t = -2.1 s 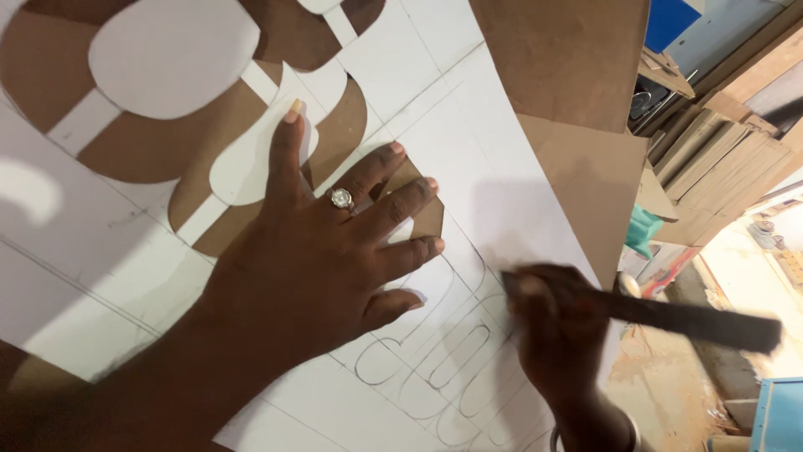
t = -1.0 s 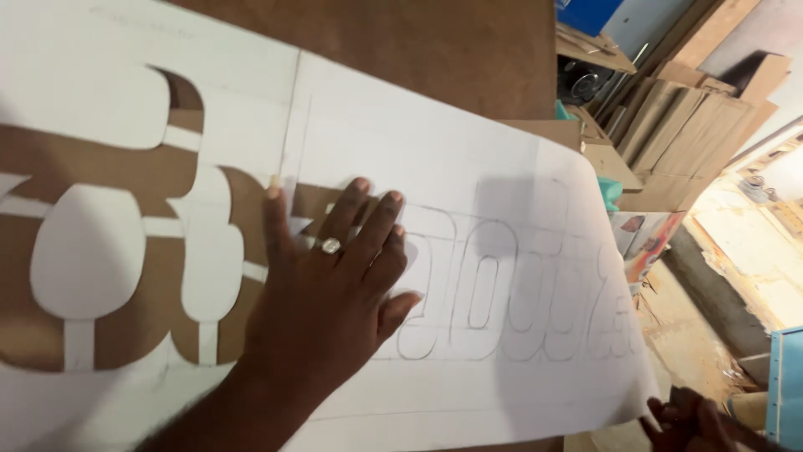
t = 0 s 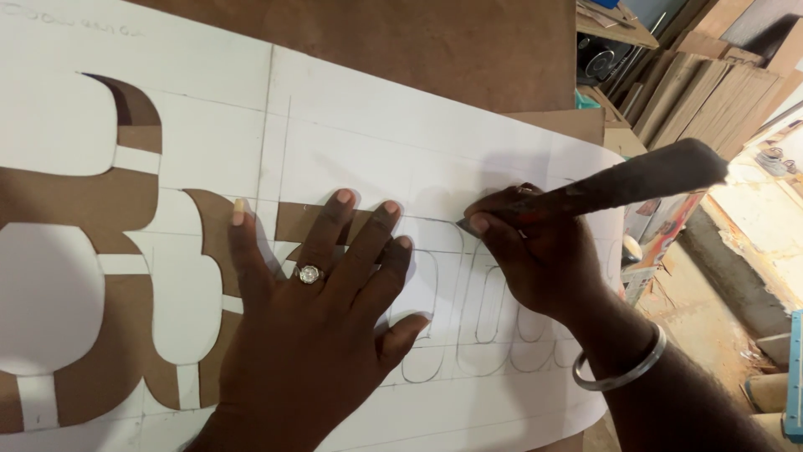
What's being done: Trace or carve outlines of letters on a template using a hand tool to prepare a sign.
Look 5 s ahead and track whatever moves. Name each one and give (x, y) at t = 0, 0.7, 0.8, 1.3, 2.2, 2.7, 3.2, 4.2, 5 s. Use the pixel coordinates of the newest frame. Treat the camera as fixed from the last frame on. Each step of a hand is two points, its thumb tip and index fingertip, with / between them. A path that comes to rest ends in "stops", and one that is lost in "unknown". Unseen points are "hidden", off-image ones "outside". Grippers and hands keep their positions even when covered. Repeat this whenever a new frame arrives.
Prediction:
long flat metal cutting blade: (596, 191) (572, 162) (575, 163) (582, 172) (581, 209) (571, 229) (568, 249) (589, 262) (529, 203)
left hand: (424, 324)/(396, 248) (422, 316)/(395, 252) (421, 313)/(395, 252) (419, 314)/(392, 253) (414, 317)/(388, 250) (411, 314)/(386, 248) (412, 314)/(384, 247) (406, 306)/(377, 246) (404, 309)/(384, 244)
right hand: (478, 225)/(475, 221) (465, 219)/(472, 228) (467, 221)/(476, 232) (474, 229)/(474, 236) (477, 242)/(471, 260) (474, 259)/(467, 275) (471, 278)/(464, 294) (470, 266)/(461, 264) (426, 247)/(426, 243)

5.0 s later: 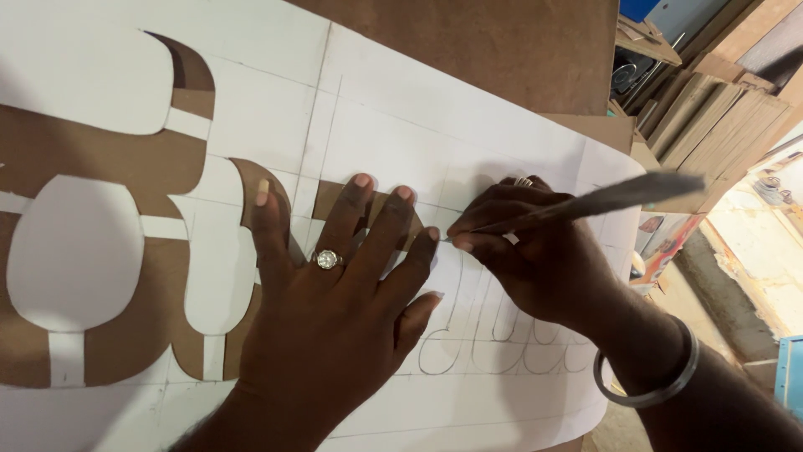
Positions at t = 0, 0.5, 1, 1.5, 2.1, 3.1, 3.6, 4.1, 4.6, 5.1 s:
long flat metal cutting blade: (577, 208) (541, 192) (552, 189) (566, 187) (573, 198) (581, 243) (568, 249) (617, 287) (627, 303) (630, 388)
right hand: (460, 242)/(461, 238) (457, 243)/(452, 243) (465, 243)/(458, 241) (470, 244)/(472, 241) (469, 247)/(470, 251) (474, 270)/(469, 281) (470, 278)/(464, 287) (504, 272)/(499, 272) (506, 279)/(493, 267) (532, 343)/(532, 321)

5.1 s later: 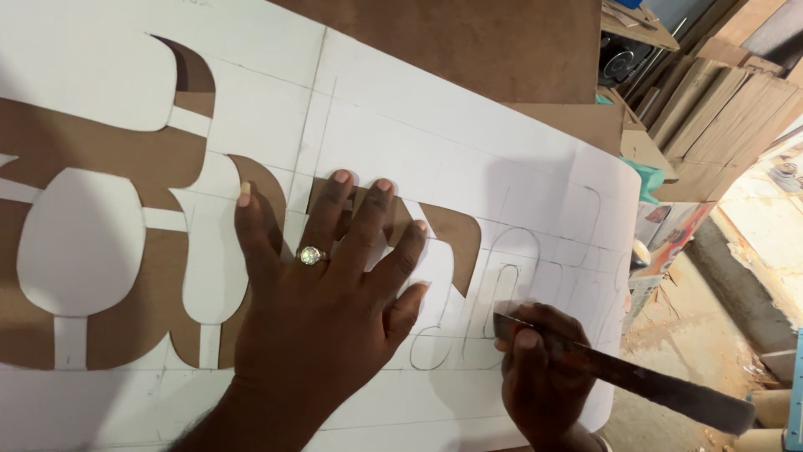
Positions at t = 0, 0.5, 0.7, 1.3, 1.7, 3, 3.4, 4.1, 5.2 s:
long flat metal cutting blade: (624, 374) (580, 373) (583, 326) (577, 294) (566, 304) (585, 336) (578, 324) (566, 342) (573, 376)
right hand: (528, 332)/(529, 310) (481, 337)/(475, 330) (483, 302)/(475, 302) (471, 287)/(465, 294) (464, 300)/(458, 311) (486, 310)/(479, 308) (477, 315)/(470, 321) (467, 332)/(462, 341) (484, 341)/(476, 338)

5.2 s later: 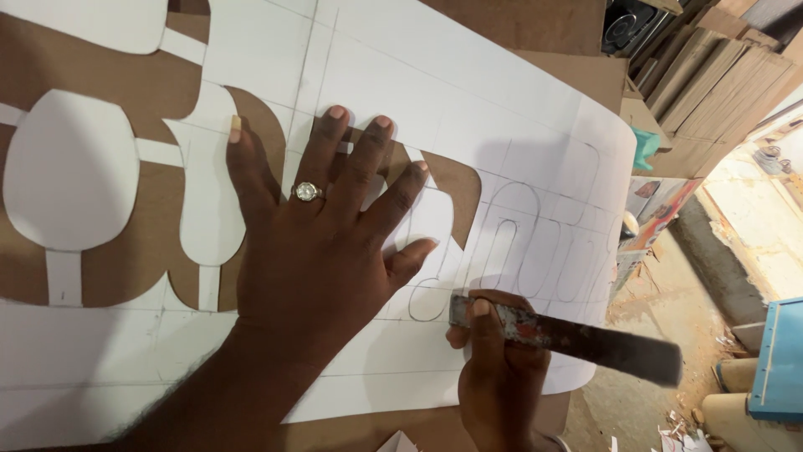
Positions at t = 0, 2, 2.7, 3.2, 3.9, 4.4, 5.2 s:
long flat metal cutting blade: (566, 338) hidden hidden (599, 297) (601, 279) (606, 254) (595, 253)
large white paper letter stencil: (316, 105) (409, 112) (452, 157) stops
left hand: (431, 255)/(414, 173) (435, 271)/(441, 202) (449, 266)/(458, 192) (437, 253)/(451, 200) (428, 247)/(418, 224) stops

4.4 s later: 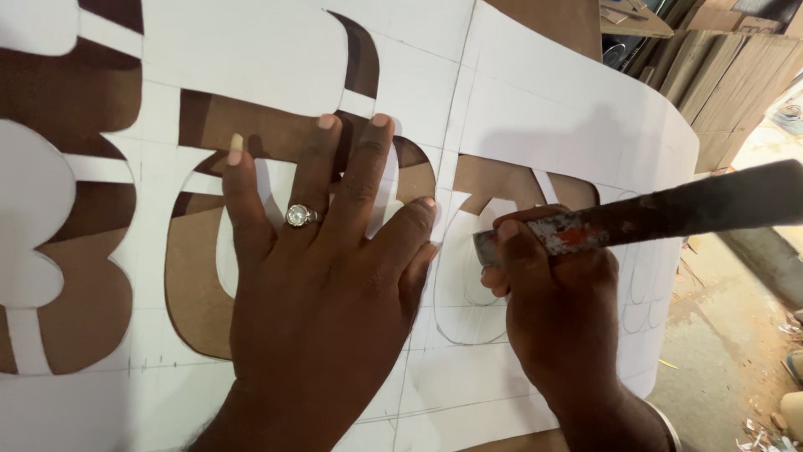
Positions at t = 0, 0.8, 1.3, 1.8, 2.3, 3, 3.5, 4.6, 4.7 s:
long flat metal cutting blade: (642, 220) (629, 220) (621, 224) (617, 239) (620, 249) (643, 239) (604, 214) (596, 198) (593, 197)
left hand: (429, 243)/(413, 217) (428, 242)/(406, 215) (426, 244)/(404, 216) (426, 242)/(401, 220) (429, 239)/(399, 224) (418, 243)/(396, 214) (411, 237)/(396, 209) (407, 228)/(386, 209) (406, 232)/(386, 212)
right hand: (511, 228)/(501, 235) (498, 241)/(490, 249) (491, 251)/(484, 259) (488, 274)/(481, 281) (490, 294)/(483, 288) (501, 265)/(493, 266) (475, 219)/(465, 223) (455, 227)/(450, 248) (454, 228)/(449, 246)

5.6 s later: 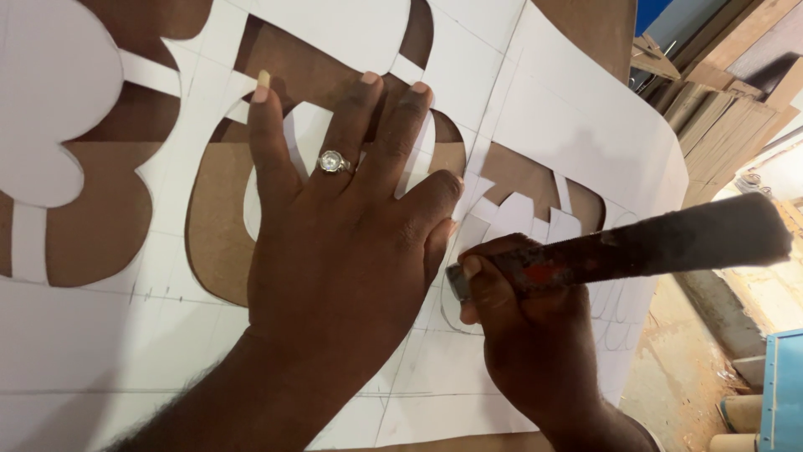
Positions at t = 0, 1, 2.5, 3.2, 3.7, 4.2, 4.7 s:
long flat metal cutting blade: (620, 251) (604, 271) (629, 321) (629, 248) (627, 222) (612, 222) (591, 237)
right hand: (472, 267)/(463, 275) (468, 304)/(460, 308) (476, 341)/(471, 334) (498, 221)/(486, 223) (496, 218)/(481, 232) (477, 241)/(469, 262) (465, 272)/(459, 287)

